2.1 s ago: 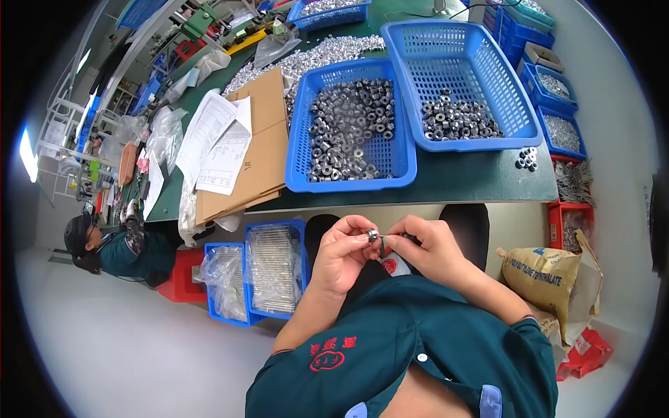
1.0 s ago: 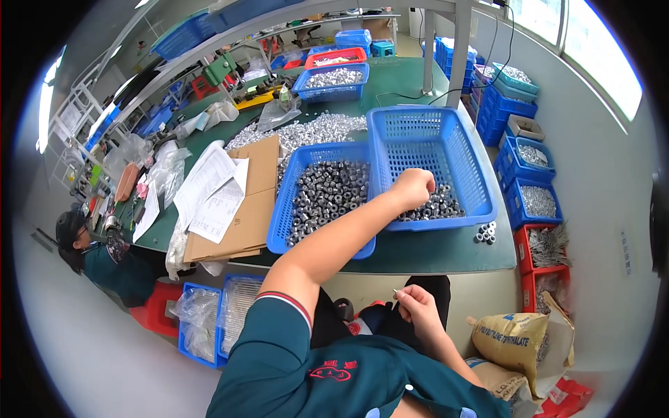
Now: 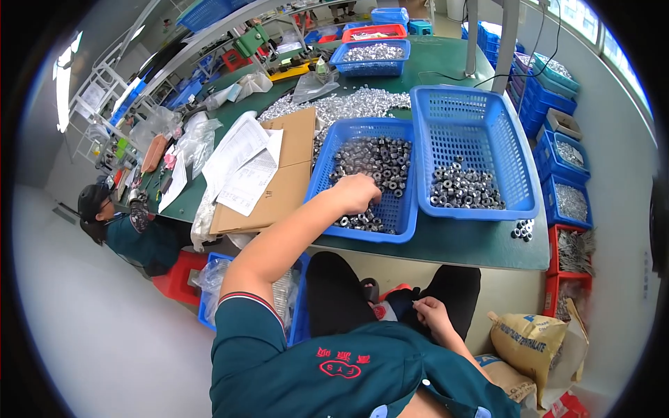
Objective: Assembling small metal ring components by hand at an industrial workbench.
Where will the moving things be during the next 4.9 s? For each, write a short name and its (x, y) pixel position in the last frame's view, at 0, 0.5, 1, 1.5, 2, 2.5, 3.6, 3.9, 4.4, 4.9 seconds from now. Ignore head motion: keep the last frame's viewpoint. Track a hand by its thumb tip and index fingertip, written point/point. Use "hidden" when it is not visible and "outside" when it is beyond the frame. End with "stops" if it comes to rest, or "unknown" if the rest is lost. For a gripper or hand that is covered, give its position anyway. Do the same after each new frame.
thin metal hand tool: (416, 303) (415, 302) (418, 281) (393, 272) (386, 283) (387, 283) hidden hidden (468, 259) (467, 270)
small metal ring: hidden hidden (373, 214) (378, 264) (376, 277) (375, 281) hidden hidden (470, 255) (463, 269)
left hand: (361, 203)/(373, 202) (363, 209)/(369, 201) (370, 220)/(374, 209) (374, 274)/(381, 250) (373, 284)/(378, 246) (369, 282)/(384, 251) (449, 255)/(482, 239) (475, 259)/(506, 247) (467, 253)/(504, 230) (465, 268)/(475, 239)
right hand: (416, 303)/(415, 308) (415, 303)/(415, 307) (419, 282)/(416, 287) (391, 276)/(394, 271) (397, 287)/(396, 283) (398, 283)/(393, 293) (459, 249)/(459, 265) (480, 257)/(478, 265) (475, 260)/(475, 263) (472, 270)/(469, 276)

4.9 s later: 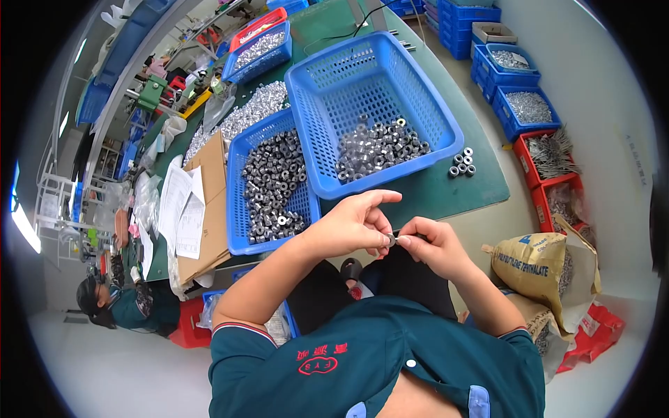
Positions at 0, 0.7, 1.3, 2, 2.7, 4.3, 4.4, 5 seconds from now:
thin metal hand tool: (397, 239) hidden hidden (405, 254) (406, 266) (272, 279) (276, 282) (322, 286)
small metal ring: (390, 240) (409, 236) (402, 273) (392, 141) hidden hidden hidden hidden
small metal ring: hidden hidden hidden hidden hidden (261, 284) (267, 286) (316, 287)
left hand: (387, 241)/(398, 201) (408, 249)/(414, 222) (398, 279)/(408, 264) (389, 151)/(391, 134) (310, 125)/(312, 115) (255, 288)/(257, 271) (261, 290)/(263, 273) (316, 291)/(316, 279)
right hand: (402, 238)/(403, 245) (422, 234)/(419, 247) (413, 267)/(410, 276) (407, 253)/(407, 256) (409, 265)/(408, 269) (276, 282)/(275, 276) (279, 284)/(278, 278) (323, 288)/(329, 287)

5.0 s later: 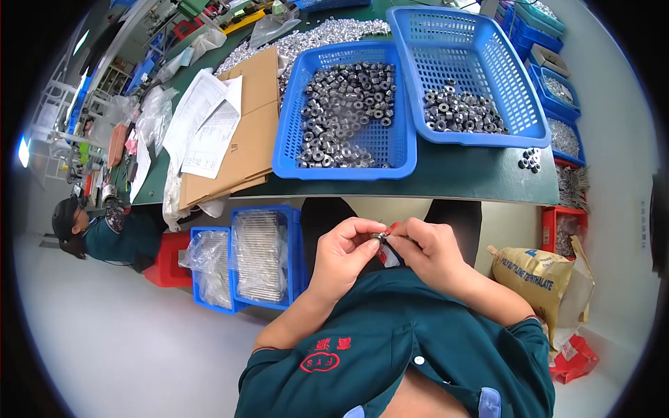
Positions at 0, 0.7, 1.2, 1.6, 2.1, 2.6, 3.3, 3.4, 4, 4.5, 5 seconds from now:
thin metal hand tool: (389, 237) (398, 242) (380, 246) (403, 238) (425, 231) (438, 227) (432, 224) (431, 224) (423, 221) (388, 231) (391, 240)
small metal ring: (378, 237) (374, 238) (373, 243) (397, 237) hidden hidden hidden hidden hidden hidden hidden
small metal ring: hidden hidden hidden hidden hidden hidden hidden hidden (350, 158) (368, 230) (374, 240)
left hand: (376, 242)/(381, 228) (364, 241)/(367, 229) (369, 246)/(371, 232) (391, 238)/(395, 226) (478, 107)/(486, 107) (404, 56)/(406, 51) (359, 119)/(365, 112) (362, 116)/(365, 108) (346, 171)/(348, 154) (372, 239)/(367, 226) (375, 245)/(373, 234)
right hand: (391, 240)/(396, 240) (392, 244)/(391, 243) (388, 249)/(392, 249) (409, 236)/(405, 247) (430, 233)/(436, 237) (439, 227)/(443, 229) (437, 224)/(442, 226) (438, 224)/(443, 226) (423, 225)/(426, 221) (390, 238)/(392, 230) (388, 247)/(394, 245)

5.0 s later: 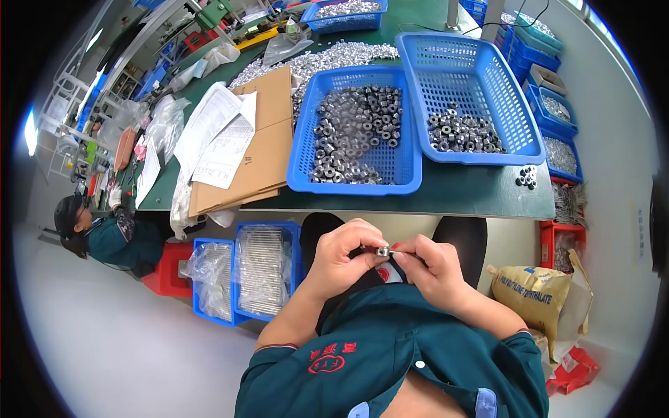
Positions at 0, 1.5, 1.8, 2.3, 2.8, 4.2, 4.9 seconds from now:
thin metal hand tool: (398, 252) hidden hidden (452, 225) hidden (424, 237) (379, 238)
small metal ring: (383, 252) (399, 244) hidden hidden hidden hidden hidden
small metal ring: hidden hidden hidden hidden hidden (359, 168) (366, 239)
left hand: (383, 257)/(382, 246) (393, 247)/(399, 239) (414, 233)/(418, 227) (469, 126)/(474, 127) (424, 92)/(430, 89) (357, 180)/(362, 160) (359, 239)/(365, 227)
right hand: (396, 258)/(401, 257) (416, 253)/(417, 247) (430, 228)/(429, 234) (454, 225)/(450, 231) (446, 241)/(444, 246) (425, 238)/(424, 241) (383, 242)/(391, 239)

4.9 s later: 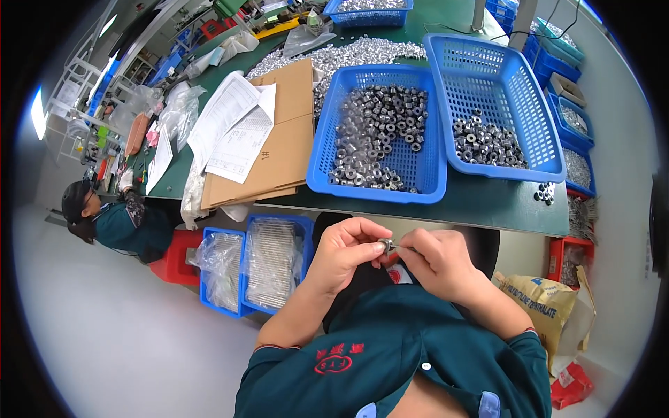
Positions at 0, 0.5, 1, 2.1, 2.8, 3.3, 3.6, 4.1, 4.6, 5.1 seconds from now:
thin metal hand tool: (399, 247) (403, 242) (421, 238) (479, 222) (450, 246) (430, 257) (432, 262) (430, 261) (432, 255) (420, 240)
small metal ring: (386, 246) (394, 241) (392, 241) (478, 199) hidden hidden hidden hidden hidden hidden
small metal ring: hidden hidden hidden hidden hidden hidden hidden hidden (407, 144) (398, 236)
left hand: (379, 246)/(386, 233) (389, 242)/(394, 232) (384, 242)/(390, 232) (470, 199)/(473, 187) (452, 92)/(457, 89) (407, 155)/(416, 147) (403, 158)/(406, 152) (394, 160)/(402, 159) (401, 153)/(412, 141) (388, 235)/(399, 222)
right hand: (403, 251)/(411, 248) (410, 240)/(409, 252) (416, 246)/(421, 243) (474, 224)/(476, 226) (450, 249)/(449, 252) (431, 259)/(430, 261) (434, 263)/(433, 265) (432, 263)/(432, 265) (437, 259)/(435, 258) (417, 247)/(423, 240)

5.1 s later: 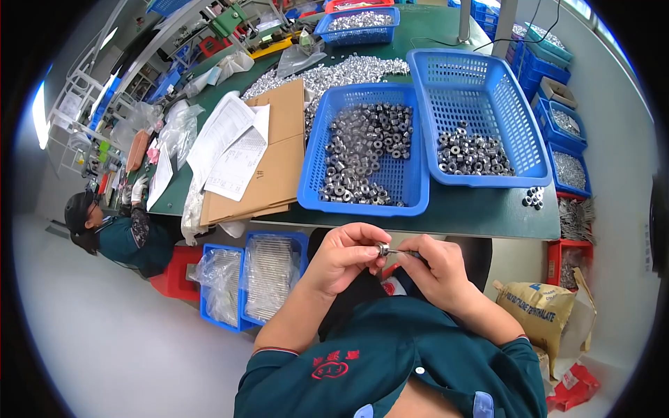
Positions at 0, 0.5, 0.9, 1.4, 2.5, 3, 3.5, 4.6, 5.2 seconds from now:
thin metal hand tool: (403, 252) (400, 257) (401, 260) (400, 264) (446, 256) (432, 271) (433, 266) (436, 251) (415, 254)
small metal ring: hidden hidden hidden hidden hidden hidden hidden (398, 206) (400, 249)
left hand: (373, 249)/(383, 236) (379, 258)/(384, 245) (377, 261)/(381, 247) (369, 263)/(377, 250) (471, 146)/(477, 146) (385, 138)/(389, 135) (394, 161)/(399, 153) (393, 205)/(403, 194) (395, 255)/(402, 227)
right hand: (401, 259)/(406, 252) (395, 256)/(397, 262) (399, 261)/(402, 267) (396, 269)/(401, 265) (448, 256)/(444, 263) (433, 272)/(432, 277) (428, 276)/(428, 279) (436, 258)/(435, 258) (415, 258)/(419, 255)

